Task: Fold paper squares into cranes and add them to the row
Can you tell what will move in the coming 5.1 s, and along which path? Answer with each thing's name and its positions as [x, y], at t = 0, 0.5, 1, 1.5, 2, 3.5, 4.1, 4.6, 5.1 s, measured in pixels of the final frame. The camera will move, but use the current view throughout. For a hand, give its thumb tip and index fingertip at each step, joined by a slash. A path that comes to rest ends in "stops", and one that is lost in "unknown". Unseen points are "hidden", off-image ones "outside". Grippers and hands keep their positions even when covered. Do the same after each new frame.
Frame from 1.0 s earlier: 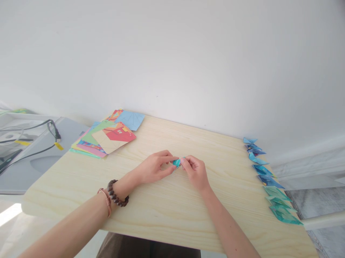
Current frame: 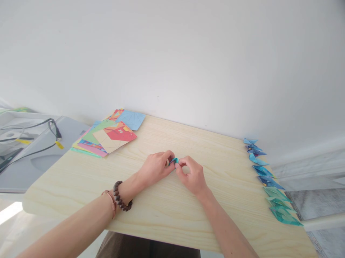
left hand: [174, 163]/[174, 159] [172, 162]/[174, 158] [175, 160]/[177, 152] [176, 161]/[177, 156] [177, 160]/[178, 154] [177, 161]/[177, 152] [176, 159]/[176, 155] [178, 162]/[178, 161] [178, 167]/[177, 167]
right hand: [179, 166]/[178, 168] [177, 164]/[179, 161] [179, 162]/[181, 158] [181, 163]/[180, 158] [184, 162]/[182, 158] [184, 163]/[181, 156] [180, 162]/[178, 157] [181, 160]/[180, 157] [180, 162]/[177, 160]

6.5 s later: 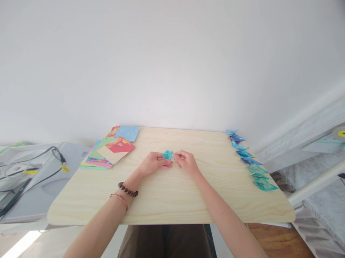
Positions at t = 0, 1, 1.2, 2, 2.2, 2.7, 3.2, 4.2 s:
teal folded origami paper: [168, 155] [171, 148] [171, 148] [172, 151] [172, 152] [171, 149] stops
left hand: [171, 162]/[171, 163] [173, 151]/[172, 160] [173, 151]/[171, 160] [173, 150]/[174, 158] [172, 149]/[169, 156] [170, 146]/[168, 147] [172, 152]/[172, 152] [169, 148]/[169, 147]
right hand: [175, 156]/[174, 158] [176, 148]/[178, 155] [175, 148]/[177, 157] [177, 149]/[178, 155] [176, 150]/[177, 155] [175, 151]/[179, 156] [178, 148]/[182, 155] [177, 148]/[179, 154]

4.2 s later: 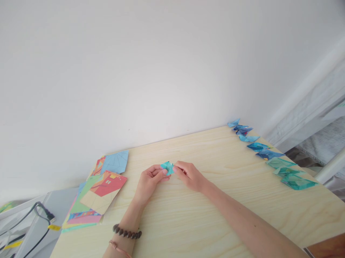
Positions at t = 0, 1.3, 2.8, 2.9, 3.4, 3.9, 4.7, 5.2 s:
teal folded origami paper: [168, 168] [171, 175] [168, 172] [168, 170] [166, 170] [167, 171] [170, 177] [169, 173]
left hand: [166, 171]/[167, 168] [168, 172]/[171, 172] [166, 171]/[166, 166] [164, 170]/[163, 166] [171, 178]/[170, 174] [171, 177]/[171, 184] [168, 174]/[171, 173] [166, 173]/[167, 171]
right hand: [175, 169]/[180, 176] [175, 169]/[182, 176] [174, 173]/[175, 174] [173, 174]/[176, 178] [174, 172]/[181, 180] [175, 173]/[179, 179] [175, 175]/[177, 178] [174, 172]/[172, 172]

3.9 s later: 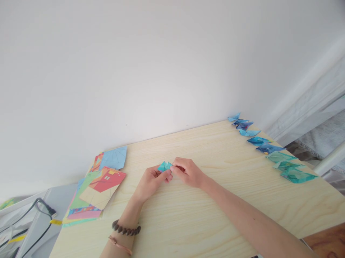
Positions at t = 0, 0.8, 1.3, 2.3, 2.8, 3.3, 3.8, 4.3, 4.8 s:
teal folded origami paper: [165, 166] [169, 172] [168, 168] [169, 167] [169, 167] [165, 161] [165, 159] [167, 163] [164, 161]
left hand: [170, 172]/[170, 179] [167, 169]/[170, 168] [165, 168]/[166, 166] [165, 168]/[166, 165] [164, 166]/[165, 164] [155, 161]/[155, 159] [151, 159]/[152, 159] [167, 171]/[163, 157] [161, 164]/[158, 158]
right hand: [174, 169]/[178, 175] [174, 171]/[176, 173] [173, 167]/[171, 167] [174, 165]/[170, 163] [174, 163]/[172, 163] [177, 160]/[176, 158] stops

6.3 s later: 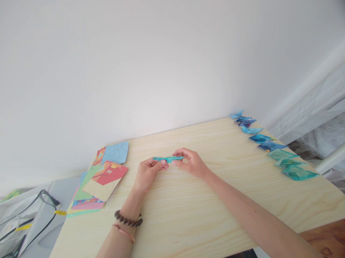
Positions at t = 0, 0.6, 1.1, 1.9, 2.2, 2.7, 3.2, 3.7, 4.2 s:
teal folded origami paper: [169, 159] [170, 167] [171, 171] [171, 169] [172, 169] [172, 172] [172, 171] [173, 173] [177, 174]
left hand: [165, 162]/[166, 163] [170, 171]/[167, 183] [172, 177]/[170, 185] [169, 170]/[161, 187] [163, 164]/[162, 190] [174, 177]/[171, 184] [172, 175]/[173, 178] [169, 179]/[170, 180] [166, 179]/[165, 178]
right hand: [174, 163]/[174, 157] [175, 170]/[179, 172] [177, 176]/[180, 180] [177, 171]/[185, 179] [177, 172]/[186, 179] [179, 175]/[186, 178] [178, 175]/[185, 177] [179, 178]/[188, 176] [185, 178]/[192, 177]

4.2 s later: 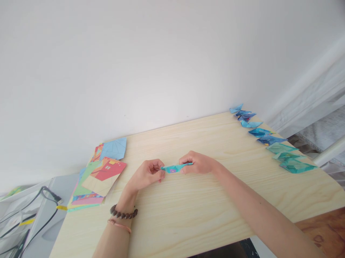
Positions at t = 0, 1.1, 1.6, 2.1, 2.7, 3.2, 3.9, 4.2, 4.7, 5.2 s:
teal folded origami paper: [175, 168] [174, 171] [176, 173] [175, 173] [176, 173] [175, 170] [170, 169] [169, 169] [164, 169] [168, 167]
right hand: [183, 173]/[190, 172] [183, 174]/[189, 174] [184, 176]/[190, 175] [184, 177]/[191, 175] [184, 177]/[190, 175] [181, 173]/[189, 172] [179, 173]/[177, 174] [177, 173]/[177, 170] [184, 166]/[184, 167] [180, 170]/[180, 170]

